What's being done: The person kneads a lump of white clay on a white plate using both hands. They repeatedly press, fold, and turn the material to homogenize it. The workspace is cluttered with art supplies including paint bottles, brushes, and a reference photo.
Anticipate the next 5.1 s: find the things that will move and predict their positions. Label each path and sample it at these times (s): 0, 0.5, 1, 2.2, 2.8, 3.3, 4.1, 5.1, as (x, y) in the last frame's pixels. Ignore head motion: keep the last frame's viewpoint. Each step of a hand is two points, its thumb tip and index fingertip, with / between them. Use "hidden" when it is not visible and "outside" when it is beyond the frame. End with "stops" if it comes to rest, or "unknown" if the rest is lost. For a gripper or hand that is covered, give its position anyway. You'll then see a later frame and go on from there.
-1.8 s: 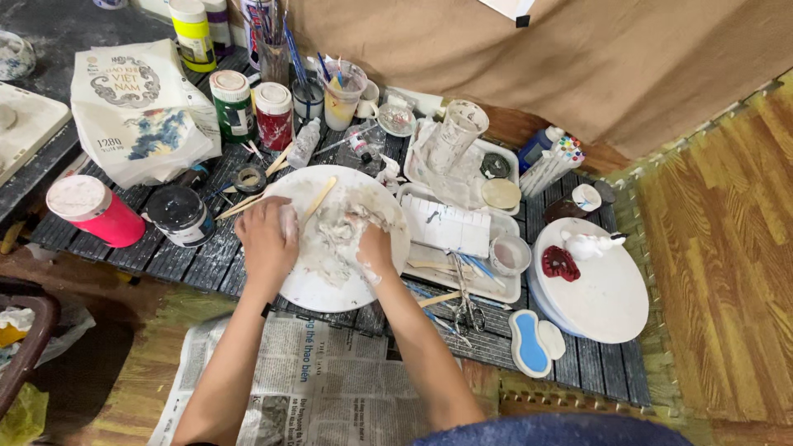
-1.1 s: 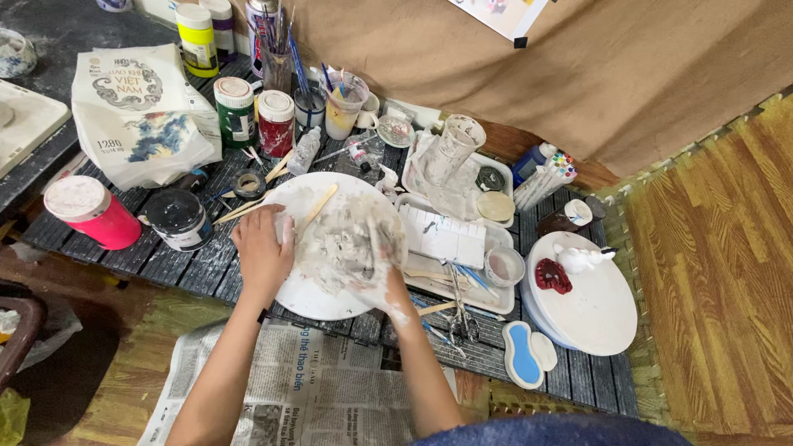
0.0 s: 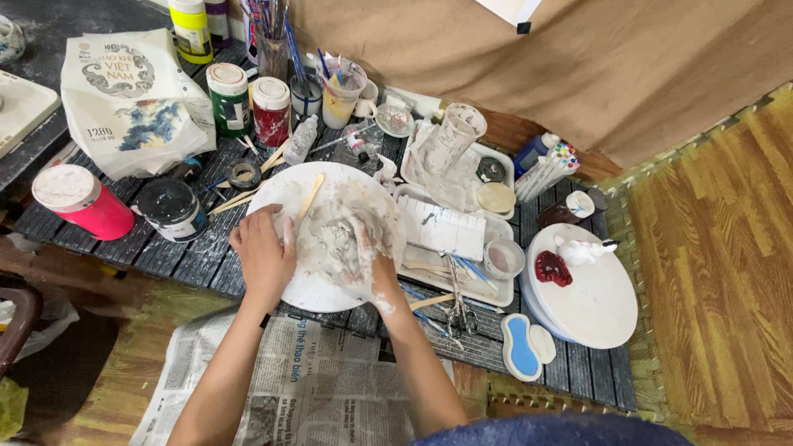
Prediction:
lump of white clay: (339, 240) (345, 234) (345, 236) (342, 236) (339, 248) (332, 223) (340, 241) (343, 242)
right hand: (351, 245)/(353, 210) (335, 237)/(342, 215) (333, 234)/(349, 208) (333, 234)/(344, 207) (374, 247)/(384, 215) (338, 214)/(340, 188) (364, 224)/(366, 201) (377, 262)/(381, 233)

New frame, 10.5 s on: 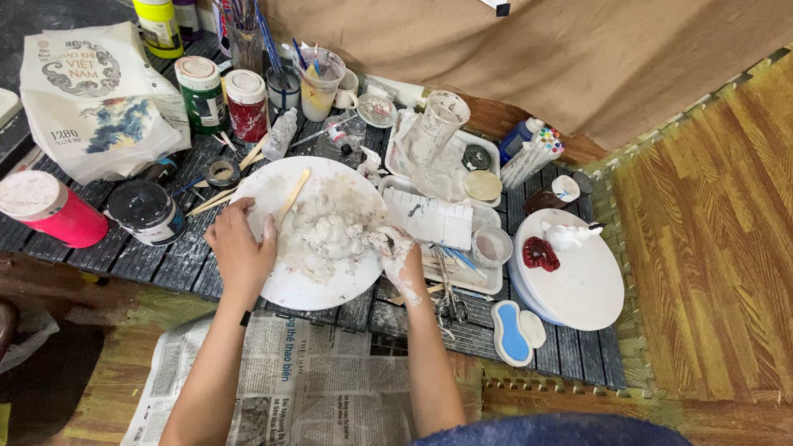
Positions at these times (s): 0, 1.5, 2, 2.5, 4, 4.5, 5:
right hand: (376, 243)/(376, 234) (369, 246)/(371, 220) (358, 233)/(358, 217) (346, 255)/(348, 221) (357, 217)/(352, 205) (342, 251)/(339, 222) (324, 228)/(328, 211)

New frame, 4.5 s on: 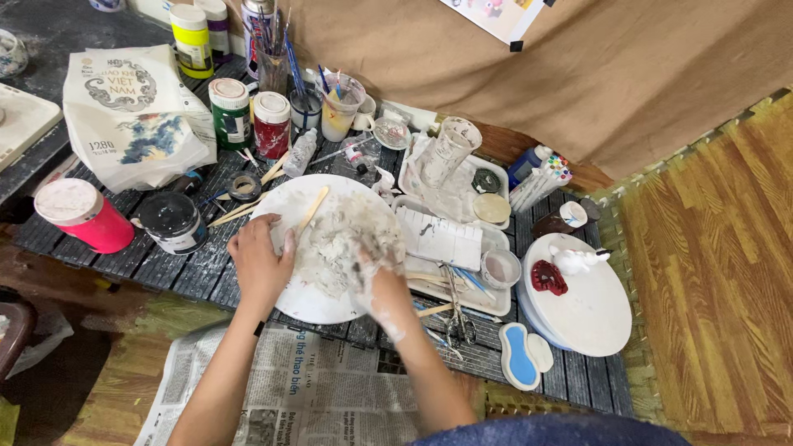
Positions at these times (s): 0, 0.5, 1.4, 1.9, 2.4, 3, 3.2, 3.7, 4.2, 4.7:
lump of white clay: (339, 254) (353, 247) (358, 250) (356, 253) (357, 250) (363, 237) (365, 229) (366, 226) (369, 246) (376, 261)
left hand: (292, 235)/(275, 219) (294, 236)/(278, 220) (295, 237)/(286, 225) (293, 234)/(281, 223) (324, 260)/(314, 242) (342, 270)/(333, 251) (347, 273)/(342, 255) (360, 278)/(356, 263) (352, 277)/(346, 262) (330, 266)/(326, 245)
right hand: (357, 264)/(354, 237) (339, 242)/(343, 226) (398, 241)/(395, 232) (391, 226)/(372, 219) (371, 258)/(361, 235) (380, 235)/(366, 219) (378, 224)/(373, 218) (372, 218)/(372, 214) (368, 253)/(374, 225) (369, 268)/(382, 237)

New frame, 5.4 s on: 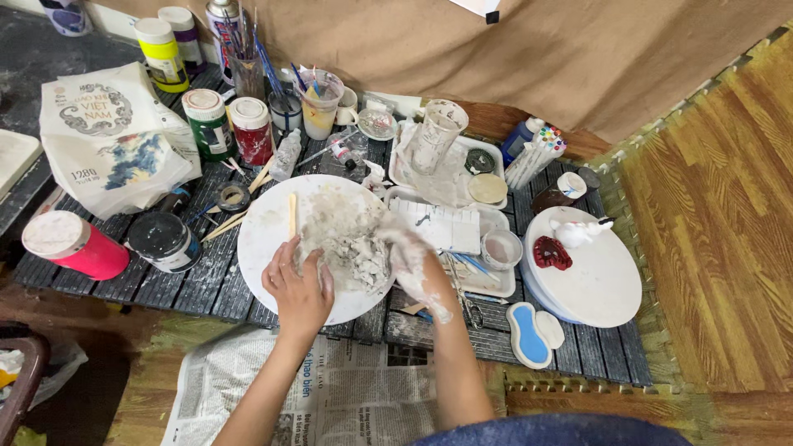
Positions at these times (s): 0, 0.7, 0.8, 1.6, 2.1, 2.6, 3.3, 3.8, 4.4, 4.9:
lump of white clay: (364, 260) (355, 258) (351, 257) (338, 263) (337, 263) (317, 266) (309, 263) (309, 263) (309, 263) (308, 249)
left hand: (323, 269)/(317, 251) (326, 272)/(316, 252) (325, 272)/(314, 252) (310, 280)/(294, 251) (306, 278)/(286, 249) (277, 242)/(258, 215) (283, 241)/(261, 207) (280, 243)/(259, 208) (274, 239)/(256, 207) (265, 239)/(253, 209)
right hand: (387, 250)/(377, 232) (336, 252)/(347, 251) (342, 250)/(354, 253) (367, 243)/(358, 216) (370, 267)/(369, 239) (357, 296)/(361, 284) (423, 263)/(411, 253) (424, 234)/(396, 238) (361, 239)/(371, 215) (282, 272)/(292, 237)

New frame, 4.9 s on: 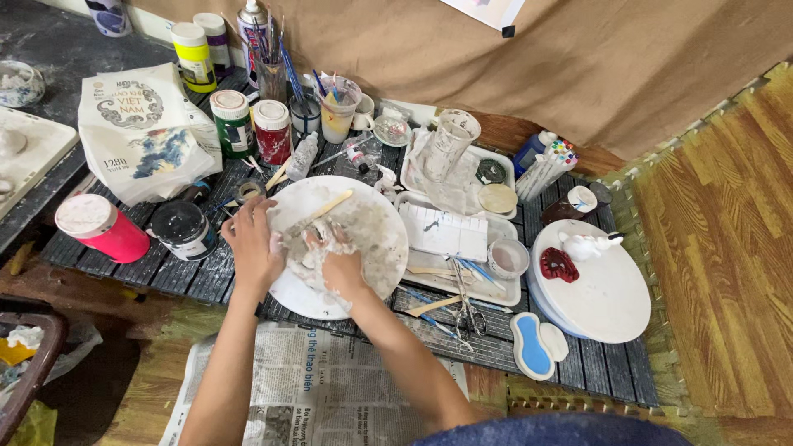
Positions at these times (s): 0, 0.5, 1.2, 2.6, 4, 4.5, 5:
lump of white clay: (321, 244) (321, 240) (329, 247) (340, 244) (344, 252) stops
left hand: (282, 230)/(272, 202) (289, 237)/(273, 209) (295, 238)/(274, 216) (305, 251)/(285, 225) (310, 258)/(289, 232) stops
right hand: (295, 264)/(307, 232) (315, 241)/(316, 228) (354, 241)/(337, 224) (339, 264)/(347, 224) (358, 271)/(359, 246) (378, 268)/(374, 252) (386, 269)/(382, 253)

